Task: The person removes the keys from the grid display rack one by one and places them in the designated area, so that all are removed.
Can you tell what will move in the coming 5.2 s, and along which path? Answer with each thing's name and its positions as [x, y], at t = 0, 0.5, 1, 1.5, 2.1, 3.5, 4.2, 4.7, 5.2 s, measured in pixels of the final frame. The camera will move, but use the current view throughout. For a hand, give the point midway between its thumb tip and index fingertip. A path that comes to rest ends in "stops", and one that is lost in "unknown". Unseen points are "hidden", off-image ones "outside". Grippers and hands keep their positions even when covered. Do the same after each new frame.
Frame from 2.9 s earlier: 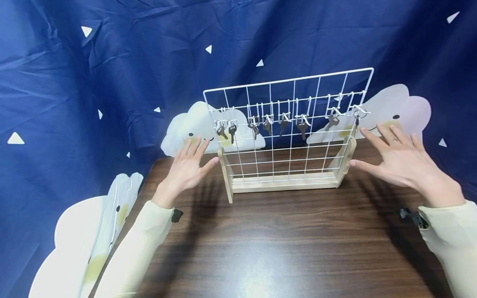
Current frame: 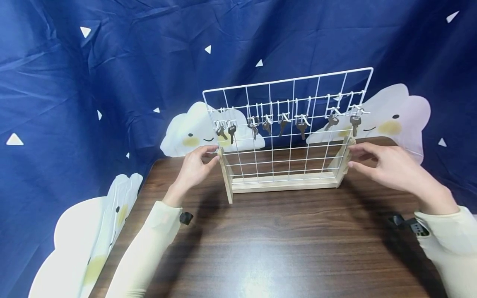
right hand: [354, 156] [346, 159] [337, 162] [327, 162] [319, 162] [298, 161] [289, 160] [281, 161] [274, 158]

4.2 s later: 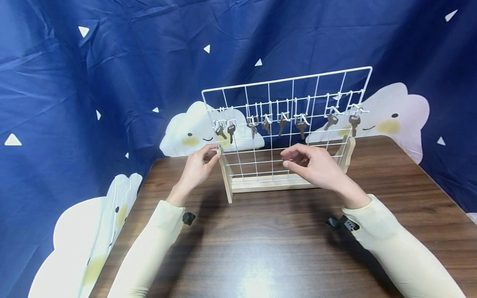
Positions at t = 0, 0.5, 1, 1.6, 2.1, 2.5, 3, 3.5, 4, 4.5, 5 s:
right hand: [288, 159] [281, 160] [273, 158] [260, 156] [252, 155] [244, 153] [235, 150] [230, 145] [227, 140] stops

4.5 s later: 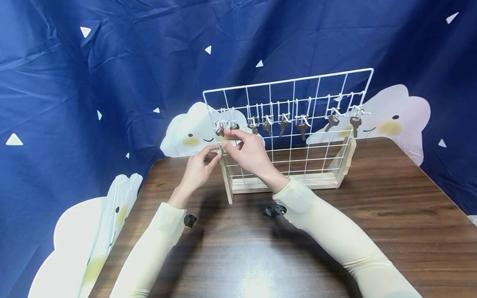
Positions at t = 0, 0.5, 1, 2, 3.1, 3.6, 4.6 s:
silver metal key: [221, 132] [221, 132] [219, 135] [218, 136] [219, 137] [219, 141] [222, 150]

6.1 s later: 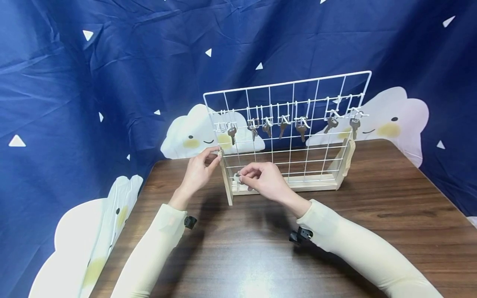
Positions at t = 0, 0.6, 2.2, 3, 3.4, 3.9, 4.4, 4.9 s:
silver metal key: [238, 181] [242, 191] [245, 215] [246, 219] stops
right hand: [245, 177] [248, 188] [252, 212] [254, 215] [255, 215] [257, 216] [257, 213] [255, 208]

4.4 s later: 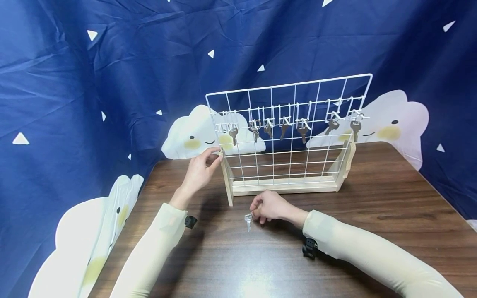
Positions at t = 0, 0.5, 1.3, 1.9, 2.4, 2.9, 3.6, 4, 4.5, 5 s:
right hand: [257, 214] [255, 208] [250, 201] [246, 190] [243, 179] [242, 167] [242, 148] [242, 142] stops

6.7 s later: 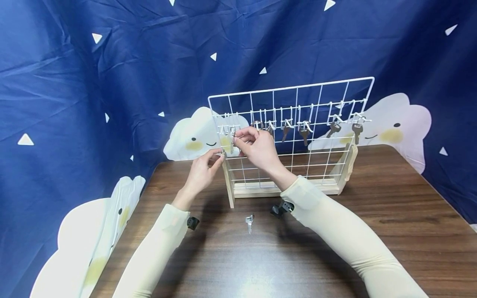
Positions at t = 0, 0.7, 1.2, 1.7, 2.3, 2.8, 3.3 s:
silver metal key: [233, 140] [231, 142] [231, 146] [231, 157] [237, 171] [244, 180] [250, 190]
right hand: [239, 138] [238, 142] [239, 144] [239, 152] [243, 167] [250, 175] [257, 185]

